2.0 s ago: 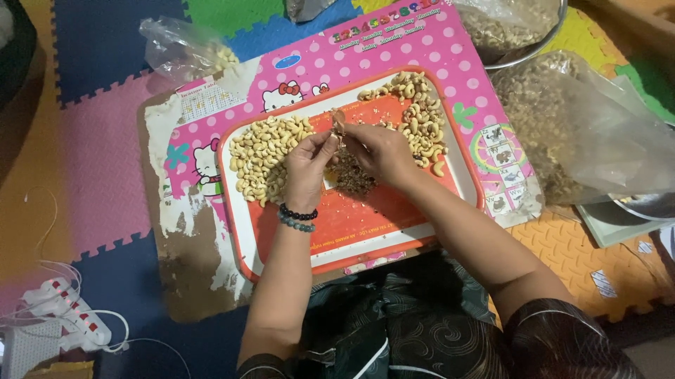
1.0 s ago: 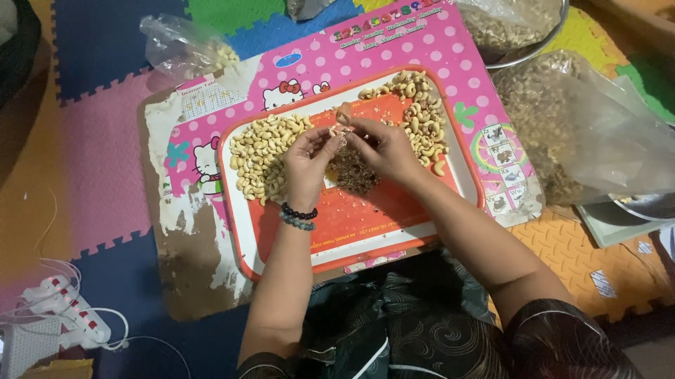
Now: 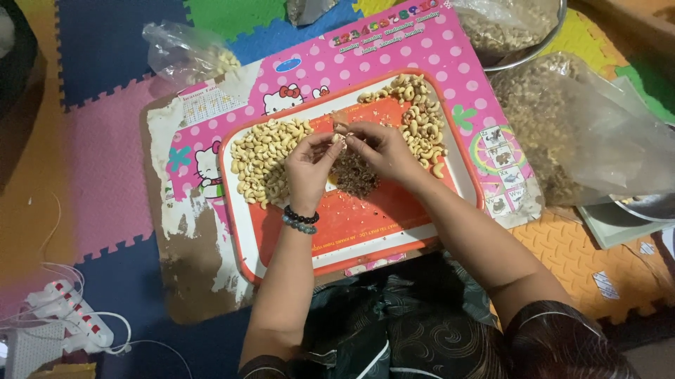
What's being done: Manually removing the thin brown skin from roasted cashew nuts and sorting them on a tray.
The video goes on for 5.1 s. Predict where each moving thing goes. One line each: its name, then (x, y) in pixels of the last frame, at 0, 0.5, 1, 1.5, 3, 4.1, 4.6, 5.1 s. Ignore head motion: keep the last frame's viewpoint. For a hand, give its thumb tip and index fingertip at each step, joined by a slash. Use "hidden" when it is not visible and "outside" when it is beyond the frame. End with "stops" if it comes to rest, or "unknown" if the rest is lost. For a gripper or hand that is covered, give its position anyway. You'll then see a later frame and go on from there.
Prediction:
small dark-handled peeling knife: (348, 135) (345, 132) (432, 113) (361, 115) hidden (348, 135) stops
cashew nut: hidden hidden hidden (345, 124) (337, 134) (334, 137) stops
left hand: (343, 143)/(334, 134) (337, 145)/(329, 140) (330, 147)/(328, 136) (333, 137)/(332, 118) (331, 140)/(331, 131) (338, 144)/(327, 132) (340, 147)/(328, 136) (337, 145)/(326, 137)
right hand: (348, 140)/(341, 129) (350, 136)/(345, 127) (371, 103)/(364, 79) (345, 129)/(347, 96) (353, 132)/(342, 127) (345, 143)/(337, 130) (355, 141)/(343, 135) (352, 147)/(343, 133)

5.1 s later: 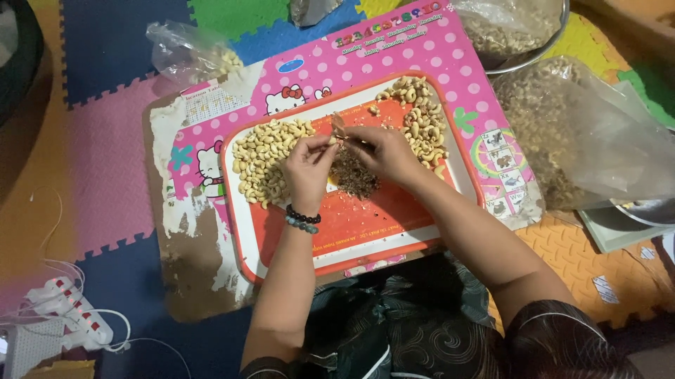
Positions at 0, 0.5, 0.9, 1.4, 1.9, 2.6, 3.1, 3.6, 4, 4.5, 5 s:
small dark-handled peeling knife: (347, 140) (349, 137) (404, 88) (433, 129) (361, 129) (347, 133) stops
cashew nut: (333, 140) (337, 141) (296, 132) hidden hidden hidden hidden hidden hidden hidden hidden
left hand: (337, 145)/(326, 137) (340, 148)/(331, 140) (305, 142)/(296, 126) (329, 143)/(329, 134) (338, 148)/(334, 135) (327, 141)/(325, 128) (330, 143)/(330, 134) (331, 142)/(331, 134) (330, 141)/(330, 133) (331, 143)/(330, 133) (328, 139)/(329, 127)
right hand: (351, 148)/(342, 134) (349, 142)/(343, 132) (398, 100)/(400, 75) (373, 117)/(364, 94) (343, 145)/(342, 107) (346, 141)/(338, 125) (346, 142)/(340, 129) (350, 141)/(341, 130) (351, 142)/(341, 132) (349, 143)/(341, 132) (345, 142)/(337, 129)

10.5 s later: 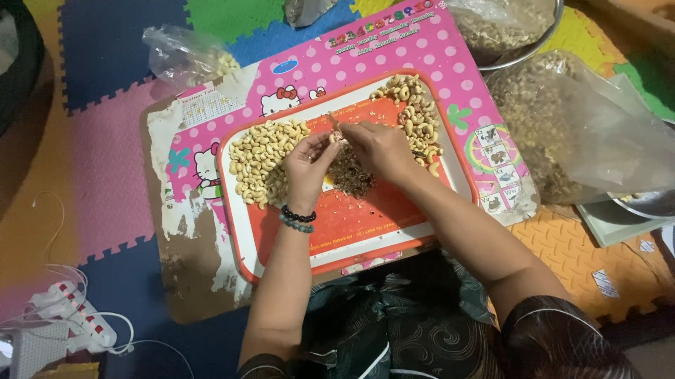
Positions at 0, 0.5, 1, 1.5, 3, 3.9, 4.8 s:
small dark-handled peeling knife: (343, 135) (348, 133) (438, 123) (442, 128) (345, 132) stops
left hand: (340, 145)/(329, 134) (338, 144)/(328, 133) (327, 144)/(330, 134) (358, 151)/(355, 128) (333, 138)/(330, 124) (335, 141)/(330, 127) (330, 139)/(331, 132)
right hand: (350, 136)/(340, 130) (348, 141)/(342, 132) (380, 91)/(367, 66) (383, 106)/(378, 86) (343, 141)/(336, 126) stops

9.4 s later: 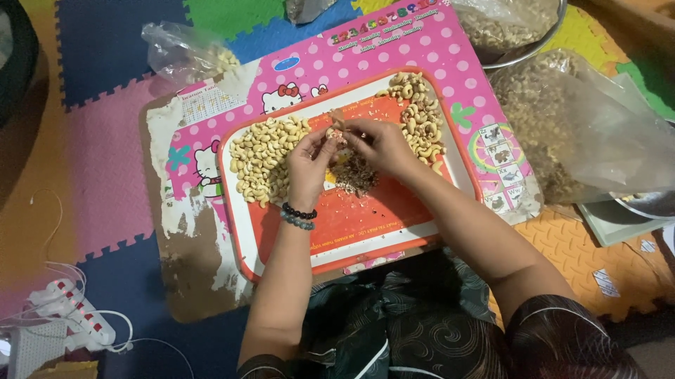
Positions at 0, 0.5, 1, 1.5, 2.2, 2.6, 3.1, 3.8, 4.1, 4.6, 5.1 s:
small dark-handled peeling knife: (344, 130) (341, 132) (338, 138) (338, 138) (342, 138) (342, 135) (337, 139) (349, 126) (389, 108) (442, 123) (360, 123)
right hand: (345, 137)/(338, 125) (350, 138)/(339, 127) (346, 142)/(336, 138) (347, 143)/(335, 134) (350, 142)/(340, 134) (341, 142)/(333, 128) (348, 141)/(338, 138) (349, 137)/(343, 126) (370, 109)/(373, 98) (384, 100)/(383, 76) (343, 139)/(346, 98)

